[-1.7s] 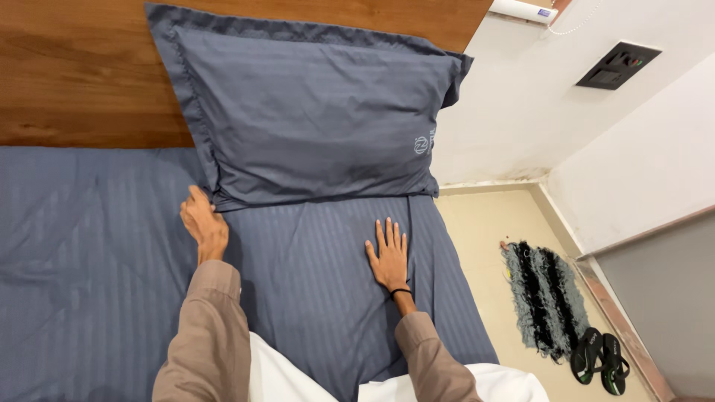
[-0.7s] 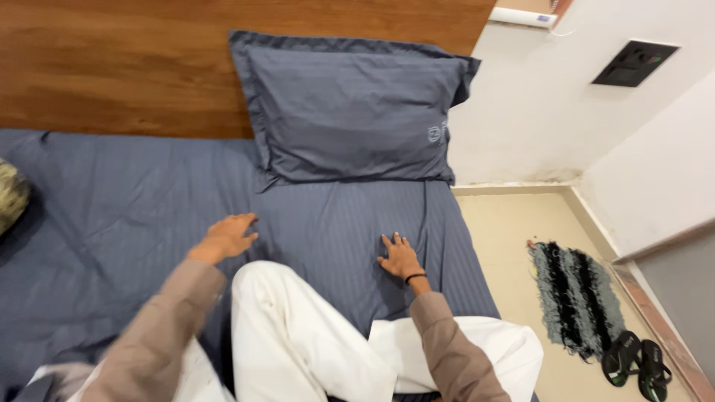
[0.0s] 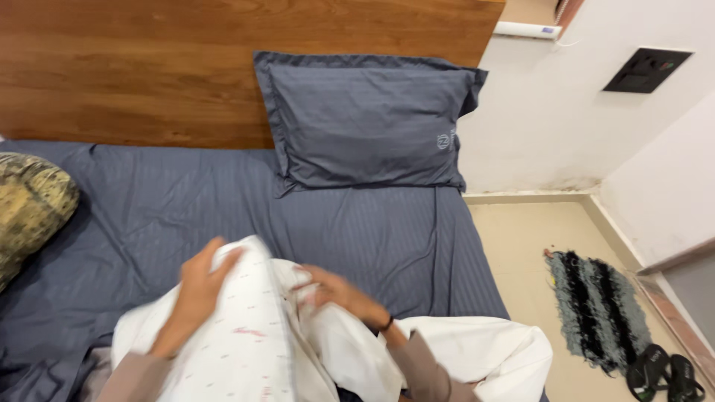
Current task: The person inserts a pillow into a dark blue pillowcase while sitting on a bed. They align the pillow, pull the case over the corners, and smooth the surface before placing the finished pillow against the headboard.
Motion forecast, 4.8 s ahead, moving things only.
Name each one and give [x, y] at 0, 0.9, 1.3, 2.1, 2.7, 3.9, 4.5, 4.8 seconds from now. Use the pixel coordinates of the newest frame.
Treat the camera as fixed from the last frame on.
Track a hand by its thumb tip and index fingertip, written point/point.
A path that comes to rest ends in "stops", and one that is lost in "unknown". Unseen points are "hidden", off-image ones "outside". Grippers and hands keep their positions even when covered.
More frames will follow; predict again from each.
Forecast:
white dotted pillow: [229, 341] [411, 299] [412, 317] [411, 308] [413, 309] [399, 309] [407, 315] [407, 314]
left hand: [236, 254]/[228, 256] [387, 254]/[364, 254] [380, 286]/[355, 264] [440, 249]/[434, 231] [405, 223]/[397, 224] [380, 215]/[380, 214] [436, 236]/[435, 235] [436, 240]/[435, 240]
right hand: [313, 300]/[298, 273] [463, 261]/[476, 259] [459, 293]/[480, 283] [437, 255]/[446, 234] [437, 249]/[447, 232] [390, 245]/[394, 229] [428, 255]/[441, 238] [425, 257]/[440, 243]

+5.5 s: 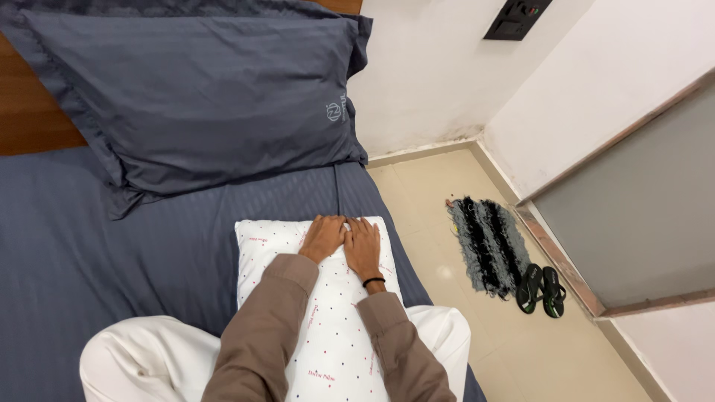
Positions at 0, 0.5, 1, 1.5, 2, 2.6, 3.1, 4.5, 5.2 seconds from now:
white dotted pillow: [324, 324] [327, 320] [329, 319] [330, 319] [331, 322] [327, 322] [329, 324] [333, 312] [326, 287]
left hand: [343, 226]/[341, 225] [335, 223]/[335, 216] [335, 225]/[338, 220] [335, 224]/[333, 220] [332, 218]/[336, 217] [329, 222]/[332, 219] [349, 231]/[348, 221] [298, 262]/[257, 218] [349, 277]/[340, 244]
right hand: [347, 229]/[348, 219] [347, 230]/[348, 224] [346, 222]/[344, 219] [350, 224]/[349, 221] [351, 224]/[351, 220] [355, 228]/[350, 223] [354, 231]/[354, 221] [392, 237]/[416, 209] [341, 281]/[354, 249]

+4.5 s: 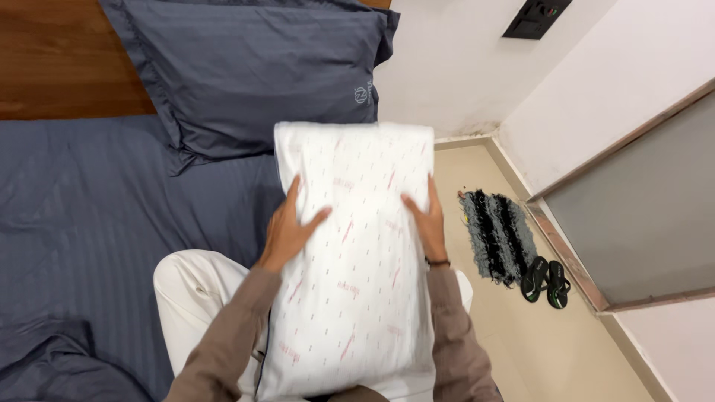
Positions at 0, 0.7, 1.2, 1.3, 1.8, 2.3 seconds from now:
white dotted pillow: [353, 259] [347, 244] [345, 243] [344, 242] [348, 239] [351, 243]
left hand: [328, 211]/[295, 176] [366, 234]/[360, 207] [353, 268]/[346, 239] [341, 266]/[337, 235] [350, 265]/[337, 232] [350, 300]/[343, 262]
right hand: [406, 201]/[427, 181] [359, 241]/[372, 215] [358, 246]/[371, 221] [351, 247]/[351, 220] [344, 245]/[333, 219] [349, 267]/[348, 240]

